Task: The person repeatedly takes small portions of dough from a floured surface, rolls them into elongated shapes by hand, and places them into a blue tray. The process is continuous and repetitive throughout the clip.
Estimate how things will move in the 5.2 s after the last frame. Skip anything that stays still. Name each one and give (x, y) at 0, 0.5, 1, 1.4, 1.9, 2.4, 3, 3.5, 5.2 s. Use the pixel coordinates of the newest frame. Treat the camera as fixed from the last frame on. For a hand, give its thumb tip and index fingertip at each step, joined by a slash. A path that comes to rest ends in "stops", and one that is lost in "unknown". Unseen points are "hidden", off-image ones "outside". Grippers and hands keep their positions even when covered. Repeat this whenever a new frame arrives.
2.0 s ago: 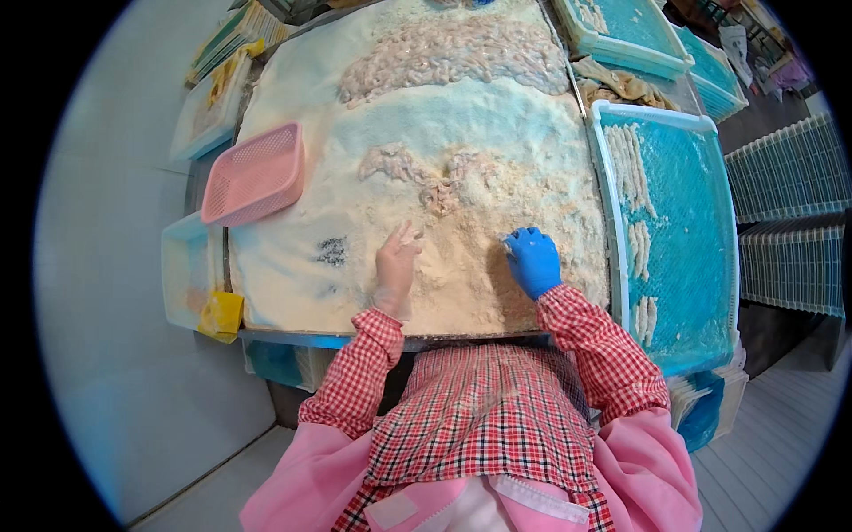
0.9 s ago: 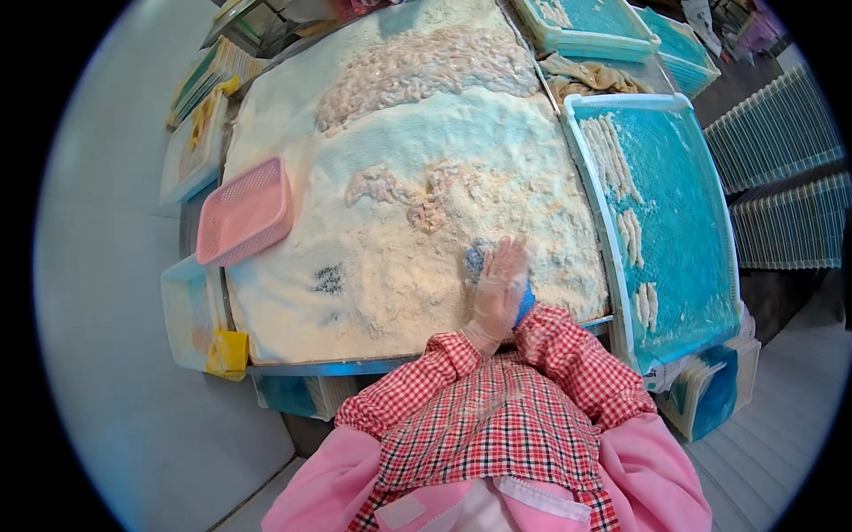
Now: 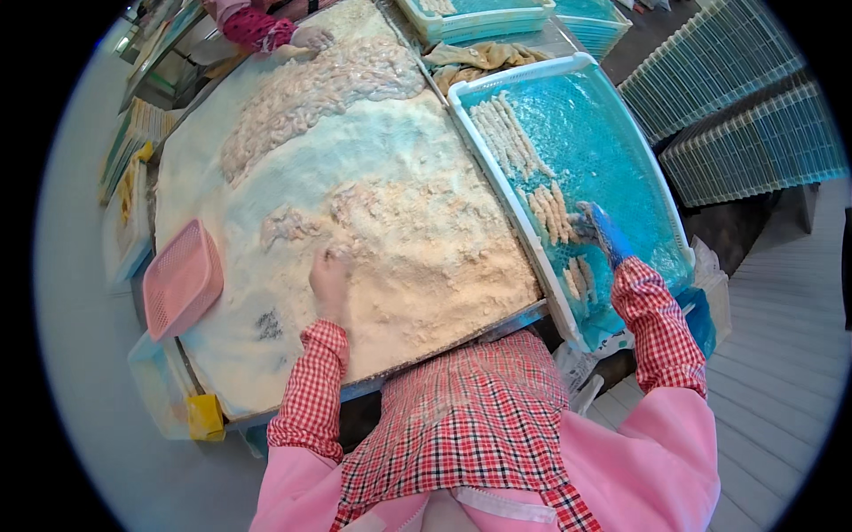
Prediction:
flour-coated dough strip: hidden hidden (380, 288) (385, 291) hidden hidden hidden (590, 277) (590, 277)
left hand: (343, 253)/(339, 246) (322, 299)/(319, 286) (355, 308)/(345, 291) (358, 303)/(355, 286) (377, 290)/(379, 273) (417, 297)/(407, 276) (444, 279)/(435, 247) (347, 268)/(330, 256) (325, 306)/(323, 295)
right hand: (591, 203)/(577, 205) (497, 227)/(495, 207) (414, 287)/(411, 263) (419, 316)/(407, 305) (427, 303)/(411, 290) (426, 269)/(421, 274) (443, 276)/(419, 269) (618, 254)/(607, 252) (405, 305)/(391, 299)

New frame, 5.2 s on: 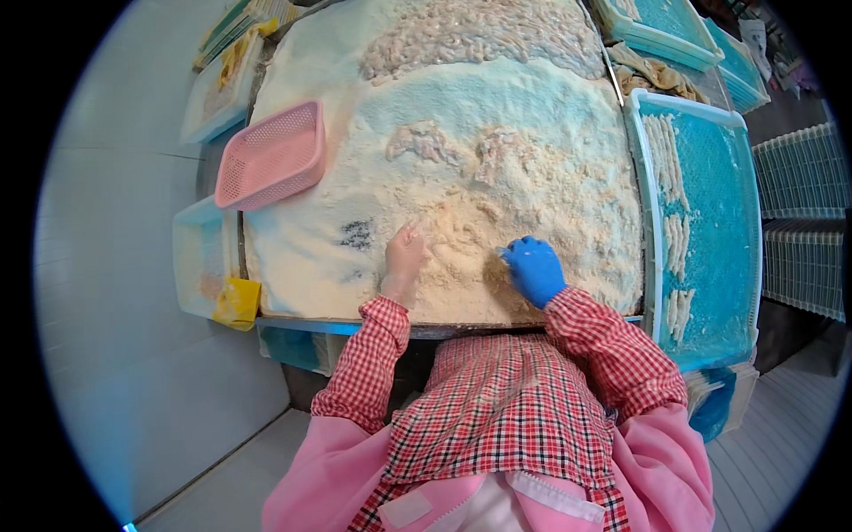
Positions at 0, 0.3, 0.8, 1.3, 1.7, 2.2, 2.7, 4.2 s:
flour-coated dough strip: hidden hidden (526, 253) (535, 263) (542, 272) (550, 281) hidden (693, 244)
left hand: (434, 237)/(433, 225) (480, 254)/(469, 233) (515, 264)/(511, 240) (492, 234)/(492, 218) (500, 253)/(505, 235) (534, 271)/(532, 253) (575, 271)/(578, 235) (489, 236)/(488, 211)
right hand: (515, 268)/(503, 256) (536, 275)/(530, 257) (542, 238)/(527, 232) (580, 222)/(577, 206) (558, 281)/(559, 267) (552, 250)/(540, 252) (572, 280)/(577, 244) (597, 237)/(602, 207)

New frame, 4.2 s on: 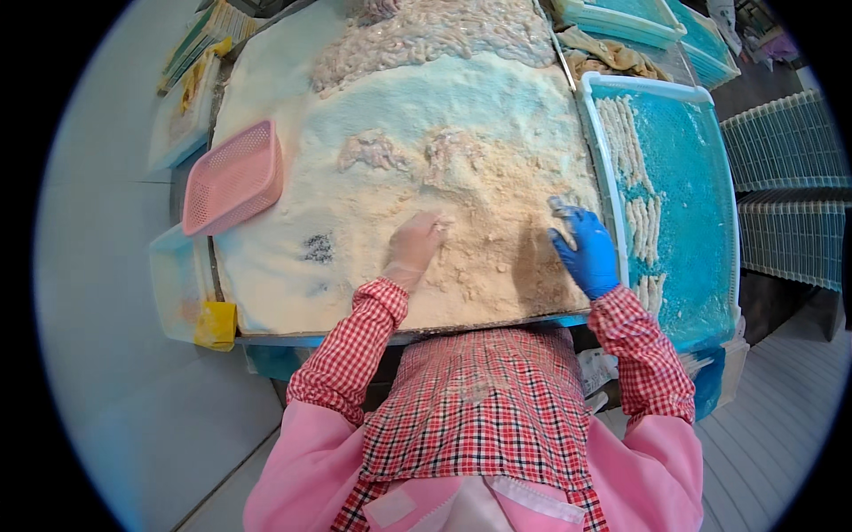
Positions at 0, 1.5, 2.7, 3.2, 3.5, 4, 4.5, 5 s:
flour-coated dough strip: hidden hidden (535, 256) (510, 248) (505, 251) (497, 256) (578, 272) (647, 288)
left hand: (446, 239)/(443, 213) (399, 266)/(397, 261) (482, 219)/(481, 209) (496, 256)/(492, 232) (521, 262)/(523, 224) (430, 239)/(416, 219) (498, 250)/(493, 216) (449, 248)/(442, 217)
right hand: (554, 231)/(557, 199) (435, 241)/(435, 234) (552, 238)/(528, 228) (537, 224)/(510, 213) (527, 265)/(523, 232) (506, 224)/(490, 240) (491, 249)/(480, 224) (653, 279)/(636, 276)

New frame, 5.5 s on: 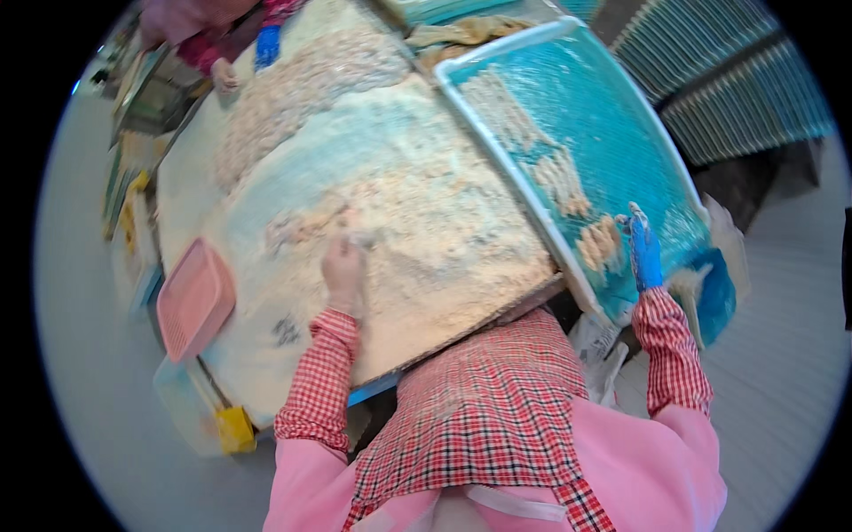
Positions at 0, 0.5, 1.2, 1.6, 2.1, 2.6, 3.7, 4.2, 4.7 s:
flour-coated dough strip: hidden hidden hidden hidden (428, 283) hidden (526, 100) stops
left hand: (359, 239)/(356, 237) (385, 276)/(381, 273) (371, 291)/(359, 274) (397, 288)/(385, 275) (413, 273)/(396, 254) (441, 253)/(421, 224) (342, 302)/(337, 293) (401, 285)/(383, 273) (436, 287)/(415, 261)
right hand: (628, 218)/(622, 208) (384, 275)/(390, 242) (434, 251)/(420, 229) (440, 298)/(429, 282) (432, 257)/(422, 261) (446, 244)/(423, 231) (547, 86)/(542, 86) (448, 252)/(441, 257) (433, 275)/(410, 265)

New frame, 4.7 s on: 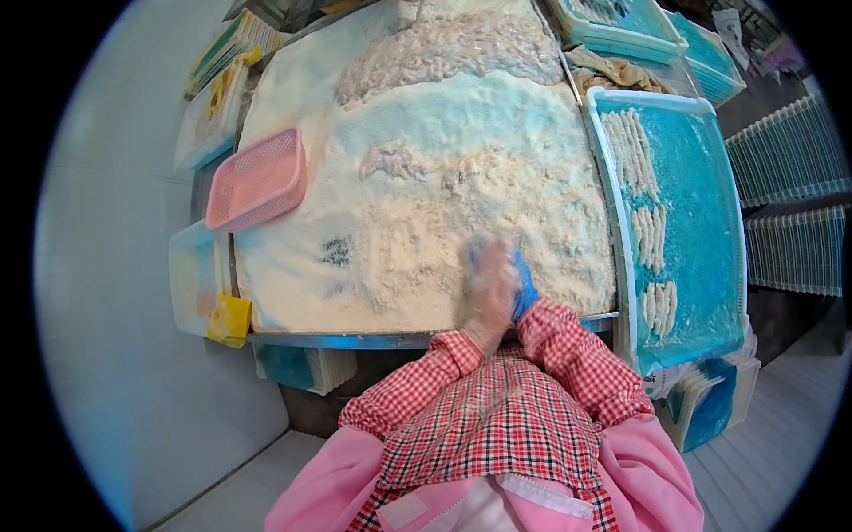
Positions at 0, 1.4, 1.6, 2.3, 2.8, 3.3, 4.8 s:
left hand: (512, 273)/(503, 241) (442, 249)/(441, 232) (453, 255)/(454, 235) (411, 241)/(407, 233) (426, 262)/(422, 246) (447, 240)/(436, 234) (482, 271)/(466, 254)
right hand: (511, 262)/(491, 245) (529, 236)/(530, 209) (504, 250)/(495, 237) (521, 253)/(516, 233) (509, 228)/(503, 215) (525, 241)/(513, 215) (514, 262)/(510, 257)

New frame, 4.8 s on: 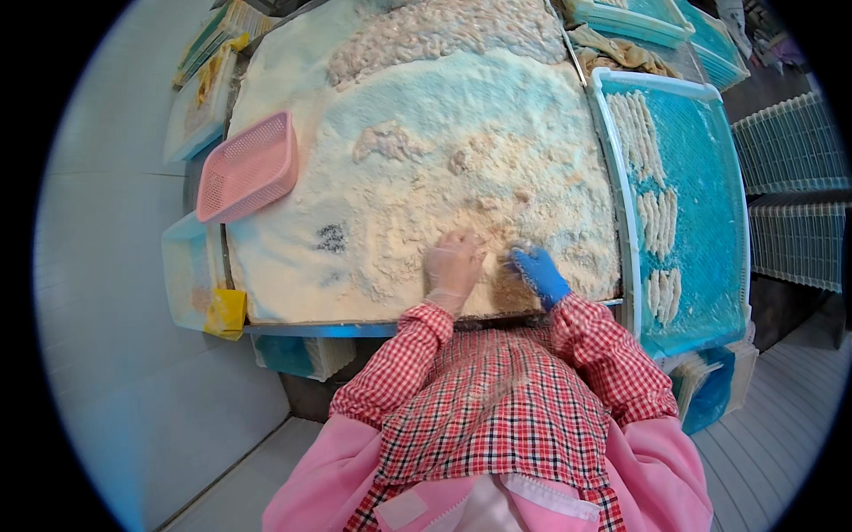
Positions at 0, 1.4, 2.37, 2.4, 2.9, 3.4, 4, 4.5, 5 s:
flour-coated dough strip: (507, 262) hidden (679, 219) stops
left hand: (484, 255)/(467, 237) (528, 250)/(517, 213) (441, 191)/(440, 180) (443, 197)/(441, 184) (457, 238)/(447, 225) (430, 257)/(424, 245) (441, 267)/(426, 247) (436, 276)/(426, 261) (434, 274)/(424, 251)
right hand: (516, 247)/(512, 241) (530, 237)/(513, 220) (683, 222)/(678, 213) (673, 218)/(668, 207) (537, 190)/(541, 180) (484, 218)/(475, 209) (500, 260)/(496, 256) (477, 243)/(467, 226) (489, 220)/(481, 207)

